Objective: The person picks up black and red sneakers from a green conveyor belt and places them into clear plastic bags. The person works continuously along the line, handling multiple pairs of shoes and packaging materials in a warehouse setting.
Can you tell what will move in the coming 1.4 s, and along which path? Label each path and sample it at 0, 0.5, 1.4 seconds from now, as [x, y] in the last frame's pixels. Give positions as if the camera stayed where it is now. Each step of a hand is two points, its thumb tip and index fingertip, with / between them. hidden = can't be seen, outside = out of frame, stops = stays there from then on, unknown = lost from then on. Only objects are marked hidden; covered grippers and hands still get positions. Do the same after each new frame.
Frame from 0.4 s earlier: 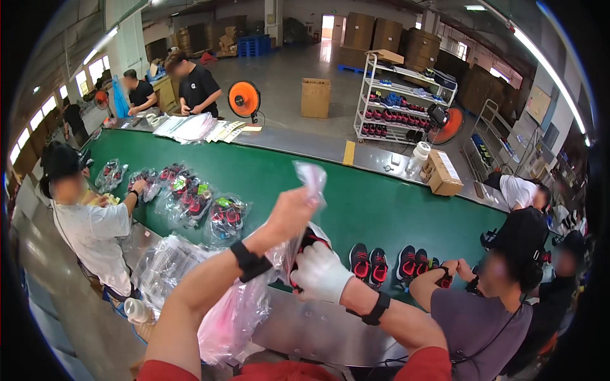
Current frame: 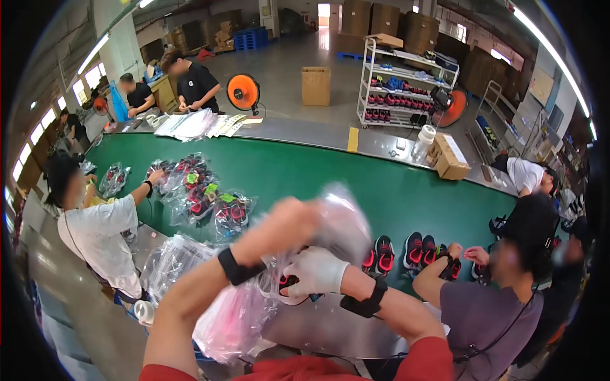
clear plastic bag: [334, 224] [298, 218] [271, 208]
pair of black and red sneakers: [300, 270] [292, 252] [289, 236]
left hand: [319, 229]/[322, 222] [276, 236]/[277, 230] [254, 193]/[257, 192]
right hand: [288, 292]/[297, 280] [281, 272]/[286, 262] [303, 216]/[307, 224]

